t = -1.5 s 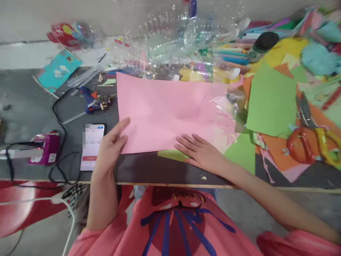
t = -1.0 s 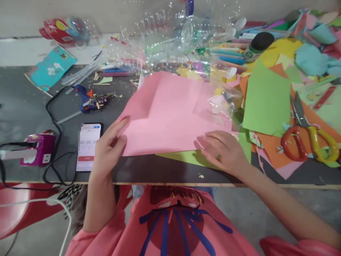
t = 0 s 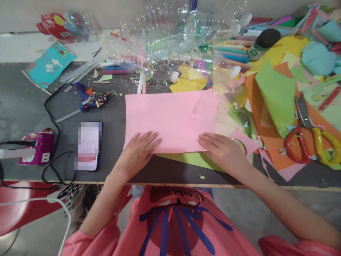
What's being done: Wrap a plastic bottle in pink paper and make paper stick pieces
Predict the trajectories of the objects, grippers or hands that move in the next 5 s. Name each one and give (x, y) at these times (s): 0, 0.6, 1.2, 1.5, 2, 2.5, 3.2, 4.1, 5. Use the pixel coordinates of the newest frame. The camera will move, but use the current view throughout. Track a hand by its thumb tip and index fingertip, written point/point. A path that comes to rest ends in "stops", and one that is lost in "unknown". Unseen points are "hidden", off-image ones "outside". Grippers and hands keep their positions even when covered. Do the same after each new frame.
left hand: (149, 149)/(161, 140) (138, 146)/(141, 145) (141, 130)/(133, 123) (165, 140)/(164, 126) (165, 141)/(167, 128) (160, 139)/(164, 127) (160, 136)/(164, 124) (161, 137)/(163, 123) (162, 134)/(163, 120)
right hand: (205, 144)/(198, 143) (219, 143)/(211, 146) (217, 127)/(218, 135) (215, 127)/(216, 133) (198, 136)/(188, 127) (186, 141)/(181, 131) (186, 138)/(182, 128) (189, 136)/(184, 126) (189, 132)/(184, 123)

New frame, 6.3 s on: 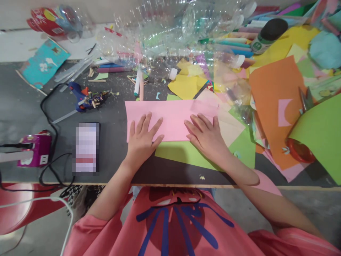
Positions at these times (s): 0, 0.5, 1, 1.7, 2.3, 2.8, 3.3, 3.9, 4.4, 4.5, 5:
left hand: (162, 134)/(162, 119) (164, 136)/(161, 119) (164, 137)/(162, 119) (144, 138)/(146, 123) (180, 157)/(181, 139) (161, 159)/(163, 143) (153, 156)/(156, 141) (163, 154)/(168, 142) (143, 155)/(145, 142) (138, 155)/(138, 142) (169, 155)/(168, 141)
right hand: (187, 135)/(184, 123) (188, 134)/(184, 123) (188, 134)/(185, 123) (188, 134)/(184, 123) (188, 134)/(184, 123) (188, 134)/(184, 123) (188, 133)/(184, 121) (176, 153)/(171, 143) (208, 151)/(207, 140) (213, 152)/(214, 141) (192, 151)/(193, 140)

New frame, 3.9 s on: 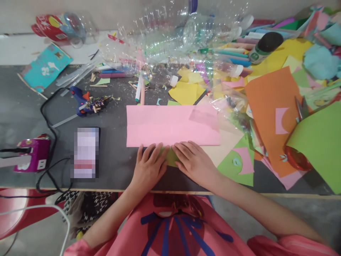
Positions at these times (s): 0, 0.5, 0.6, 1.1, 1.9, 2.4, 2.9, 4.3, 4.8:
large pink paper sheet: (172, 126) (172, 126) (172, 126) (172, 126) (172, 126) (176, 129) (159, 124) (148, 104) (157, 73)
left hand: (163, 159)/(168, 147) (143, 160)/(145, 147) (137, 160)/(138, 147) (169, 160)/(168, 147) (143, 159)/(147, 148) (139, 161)/(146, 151) (168, 159)/(172, 151) (160, 133)/(159, 128) (156, 128)/(144, 101)
right hand: (176, 159)/(172, 148) (208, 157)/(207, 146) (213, 158)/(214, 147) (192, 157)/(193, 146) (216, 154)/(211, 144) (212, 143)/(212, 146) (194, 165)/(189, 175) unknown

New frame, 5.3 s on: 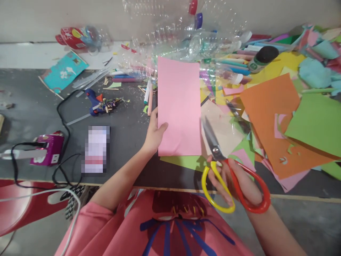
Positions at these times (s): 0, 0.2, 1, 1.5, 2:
large pink paper sheet: (179, 108) (173, 102) (177, 105) (180, 107) (188, 106)
red and yellow scissors: (216, 152) (203, 159) (188, 157) stops
right hand: (225, 156)/(206, 158) (212, 162)/(197, 168) (189, 162)/(186, 174) (183, 166)/(179, 163) (182, 166)/(176, 160)

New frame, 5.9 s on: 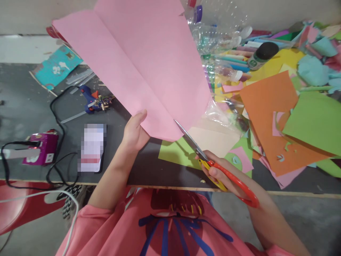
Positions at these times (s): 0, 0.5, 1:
large pink paper sheet: (147, 70) (147, 70) (156, 71)
left hand: (147, 108)/(152, 106) (147, 109)/(151, 107) (154, 116)/(157, 104)

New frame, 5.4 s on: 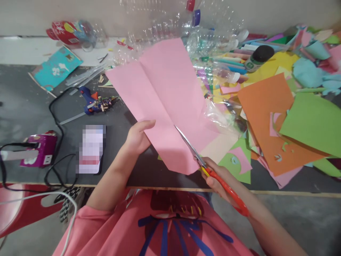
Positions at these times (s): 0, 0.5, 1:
large pink paper sheet: (163, 105) (173, 108) (175, 103)

